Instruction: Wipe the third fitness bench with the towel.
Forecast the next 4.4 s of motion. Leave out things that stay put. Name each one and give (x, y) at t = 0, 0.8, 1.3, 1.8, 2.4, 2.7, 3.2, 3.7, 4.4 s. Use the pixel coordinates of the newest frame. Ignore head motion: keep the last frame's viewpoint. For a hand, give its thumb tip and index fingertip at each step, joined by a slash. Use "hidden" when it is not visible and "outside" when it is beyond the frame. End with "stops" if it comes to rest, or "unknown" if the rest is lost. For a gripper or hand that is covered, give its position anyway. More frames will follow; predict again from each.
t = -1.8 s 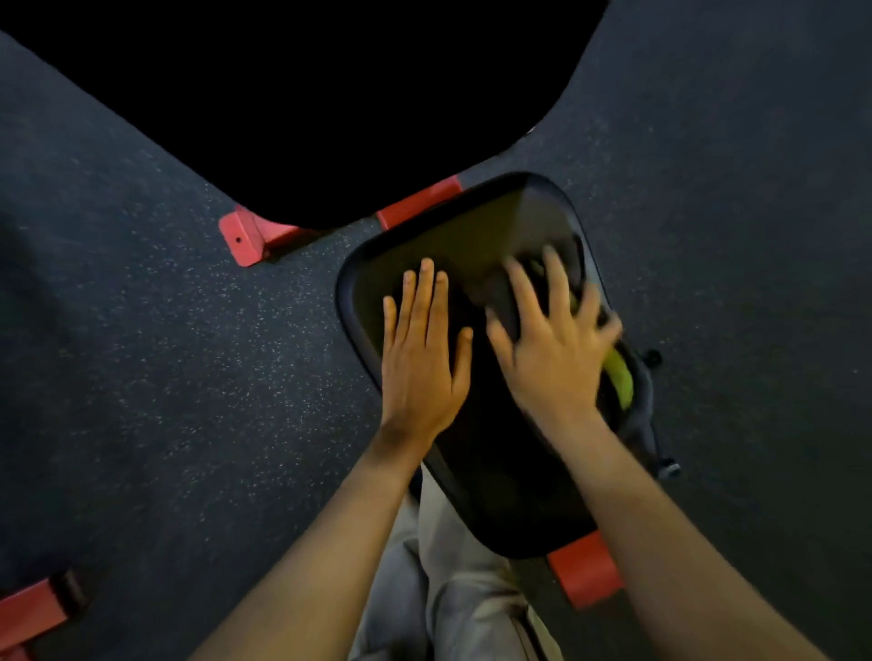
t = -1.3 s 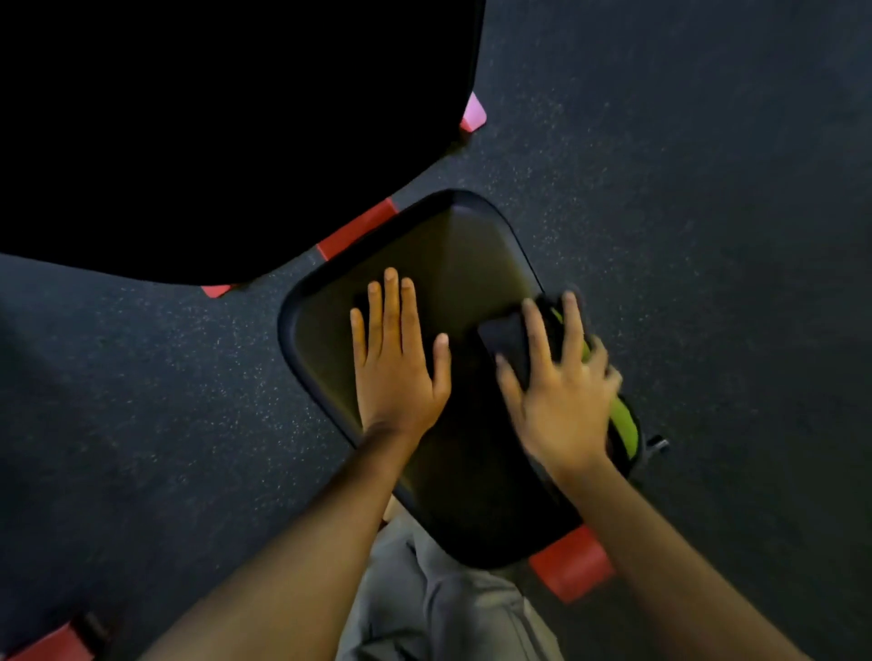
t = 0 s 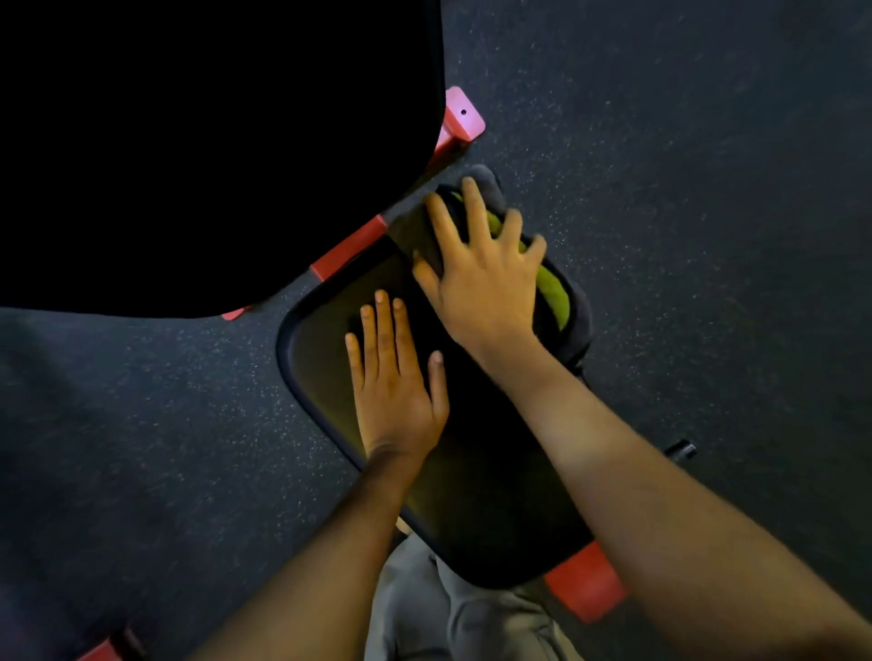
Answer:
dark grey and green towel: (497, 266) (544, 394) (457, 361) (430, 387) (505, 377) (490, 405) (507, 476) (493, 526) (522, 564)
left hand: (432, 345)/(390, 301) (430, 349)/(392, 300) (350, 402)/(307, 363) (352, 429)/(308, 389) (358, 443)/(321, 394) (376, 410)/(351, 360) (467, 346)/(483, 294) (464, 429)/(508, 393) (466, 441)/(512, 393)
right hand: (421, 250)/(443, 189) (473, 395)/(486, 335) (379, 372)/(376, 315) (353, 403)/(342, 350) (435, 355)/(458, 299) (415, 405)/(419, 346) (453, 418)/(505, 384) (471, 451)/(528, 444) (568, 513)/(619, 544)

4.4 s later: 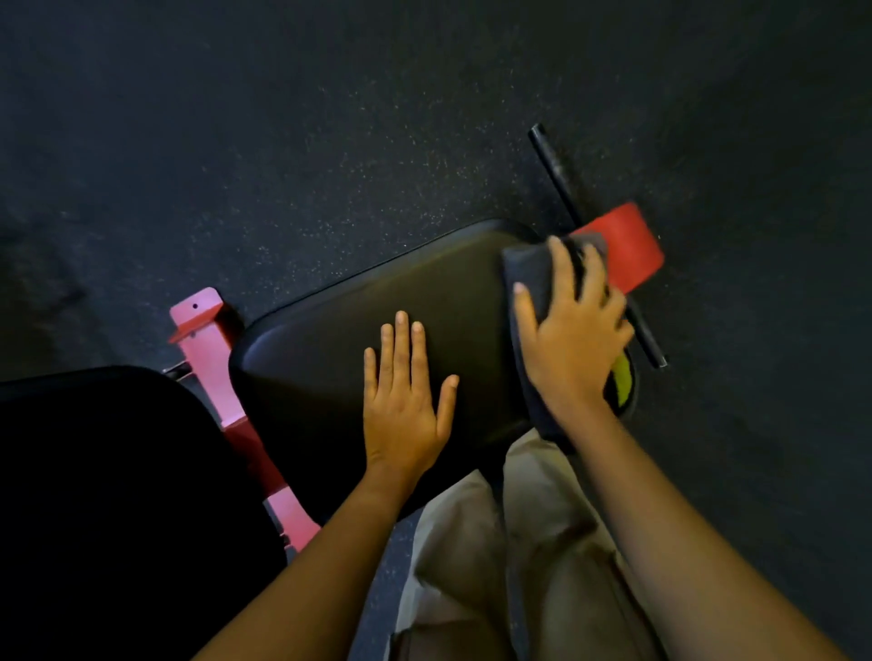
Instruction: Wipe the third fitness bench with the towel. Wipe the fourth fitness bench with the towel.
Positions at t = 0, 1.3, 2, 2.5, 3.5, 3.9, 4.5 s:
dark grey and green towel: (565, 334) (473, 473) (441, 453) (464, 285) (563, 304) outside hidden
left hand: (449, 370)/(412, 320) (389, 479)/(383, 433) (356, 490)/(329, 448) (354, 400)/(321, 366) (454, 351)/(412, 318) (850, 220)/(736, 198) unknown
right hand: (522, 286)/(559, 241) (470, 441)/(537, 427) (386, 475)/(393, 414) (398, 288)/(401, 227) (512, 276)/(535, 210) outside unknown

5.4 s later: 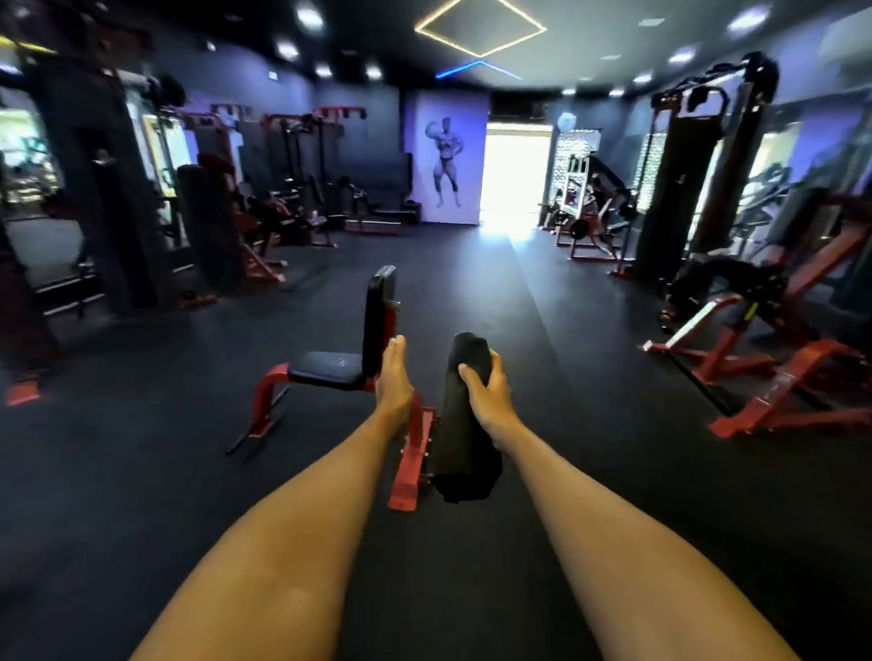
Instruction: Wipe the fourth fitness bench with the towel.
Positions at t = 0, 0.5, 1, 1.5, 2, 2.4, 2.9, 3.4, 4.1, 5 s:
dark grey and green towel: (466, 416) (327, 339) (227, 292) (131, 261) (81, 257) (108, 238) (197, 218) (288, 220) (350, 236) (352, 253)
left hand: (406, 338)/(410, 352) (259, 284)/(249, 291) (166, 247)/(160, 253) (83, 221)/(81, 225) (23, 223)/(25, 231) (69, 211)/(72, 217) (176, 195)/(182, 199) (278, 195)/(285, 199) (355, 207)/(364, 213) (376, 228)/(379, 235)
right hand: (459, 366)/(473, 349) (310, 302)/(316, 291) (209, 261)/(214, 252) (110, 236)/(116, 230) (64, 231)/(71, 230) (99, 217)/(109, 216) (193, 201)/(204, 202) (290, 206)/(299, 205) (356, 220)/(364, 223) (357, 240)/(354, 244)

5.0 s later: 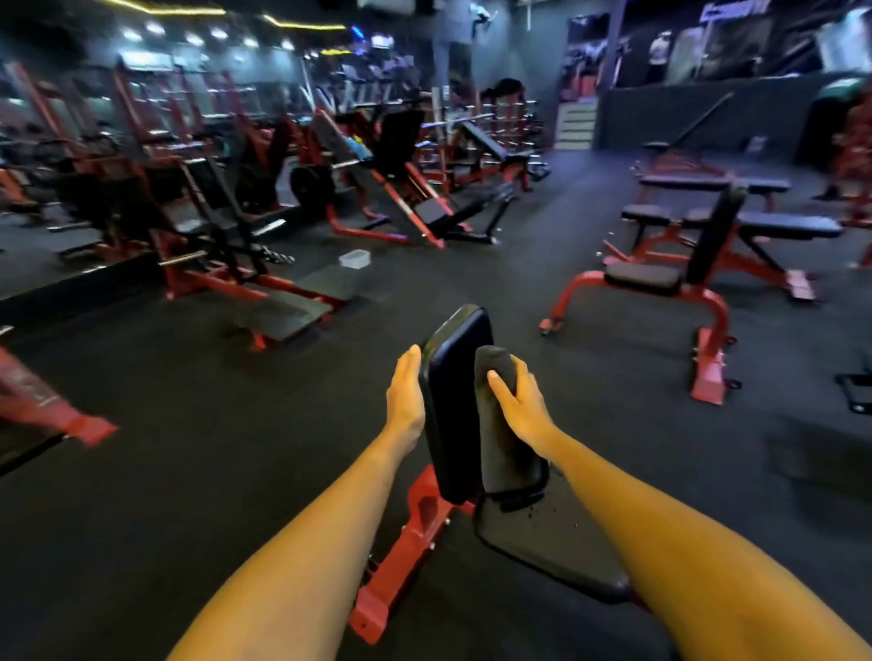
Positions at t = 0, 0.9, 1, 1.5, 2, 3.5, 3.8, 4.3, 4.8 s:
dark grey and green towel: (507, 425) (475, 320) (477, 320) (478, 321) (478, 320) (467, 322) (475, 318) (461, 340) (464, 357)
left hand: (417, 349)/(421, 344) (439, 341)/(432, 330) (439, 343)/(432, 332) (436, 344)/(431, 331) (436, 344)/(431, 332) (436, 349)/(435, 335) (437, 350)/(435, 336) (438, 365)/(425, 345) (441, 364)/(426, 346)
right hand: (490, 371)/(501, 353) (447, 303)/(453, 297) (447, 300)/(457, 295) (452, 293)/(460, 295) (452, 294)/(460, 294) (438, 313)/(443, 309) (448, 300)/(455, 299) (443, 341)/(452, 326) (448, 351)/(454, 331)

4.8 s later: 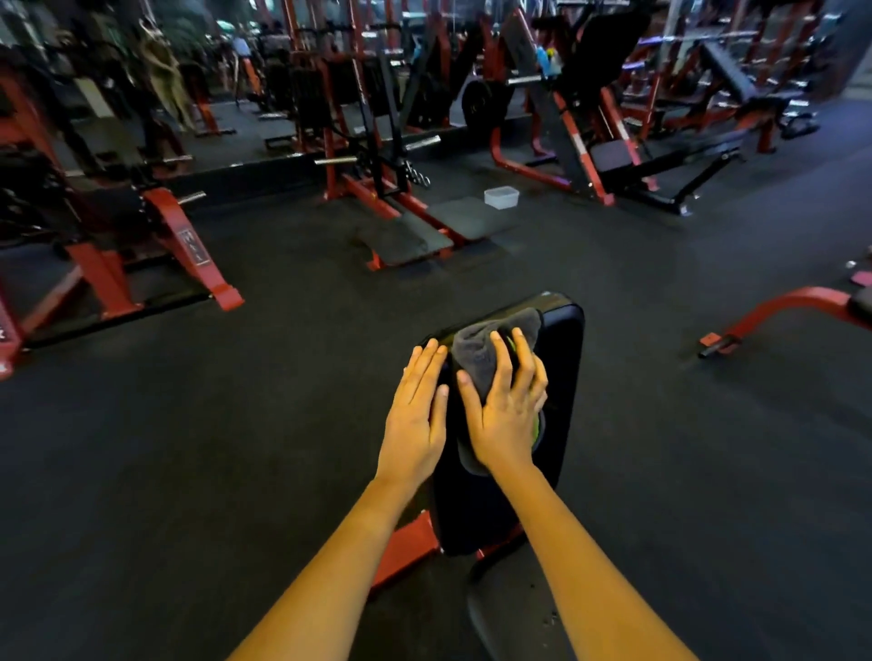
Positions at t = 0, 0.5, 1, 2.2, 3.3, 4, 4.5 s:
dark grey and green towel: (496, 384) (502, 402) (532, 449) (573, 420) (568, 432) (568, 362) (510, 381)
left hand: (447, 382)/(438, 343) (440, 387)/(434, 349) (457, 435)/(435, 406) (495, 408)/(482, 370) (499, 408)/(483, 373) (497, 406)/(481, 372) (465, 433)/(447, 399)
right hand: (467, 366)/(499, 332) (469, 385)/(498, 343) (498, 438)/(520, 405) (538, 419)/(549, 385) (549, 403)/(573, 372) (541, 331)/(571, 289) (460, 371)/(480, 320)

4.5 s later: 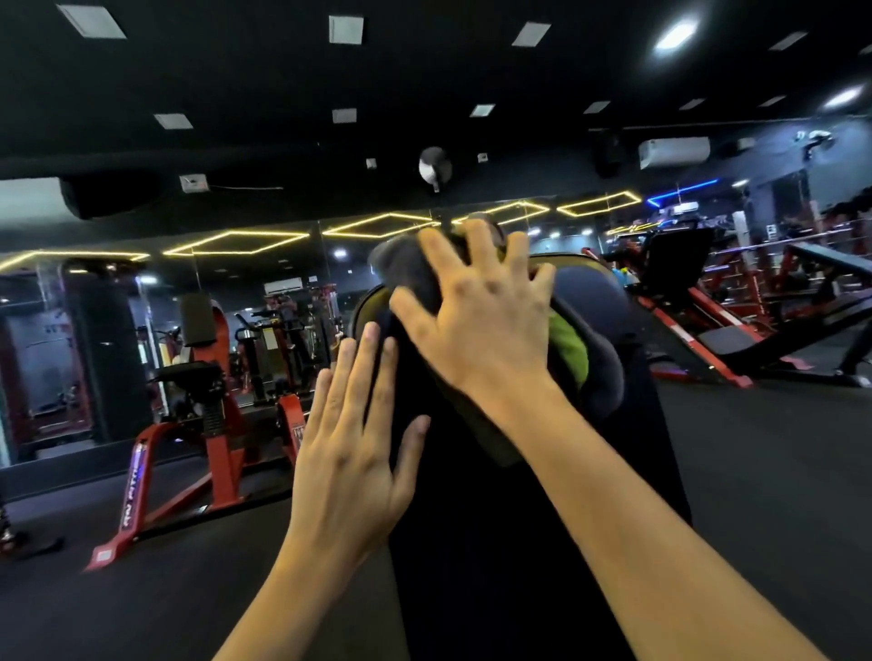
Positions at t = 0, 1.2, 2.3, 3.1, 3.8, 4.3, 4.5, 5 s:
dark grey and green towel: (497, 334) (575, 466) (700, 645) (634, 561) (656, 593) (607, 624) (531, 654) outside
left hand: (421, 406)/(383, 331) (420, 495)/(378, 422) (504, 575)/(472, 500) (506, 574)/(474, 503) (481, 617)/(459, 540) outside/(409, 605) outside/(410, 611) outside/(422, 638)
right hand: (398, 283)/(427, 227) (509, 391)/(564, 347) (621, 622)/(640, 555) (558, 537)/(584, 465) (596, 523)/(628, 467) (551, 538)/(599, 487) (455, 637)/(480, 557) outside

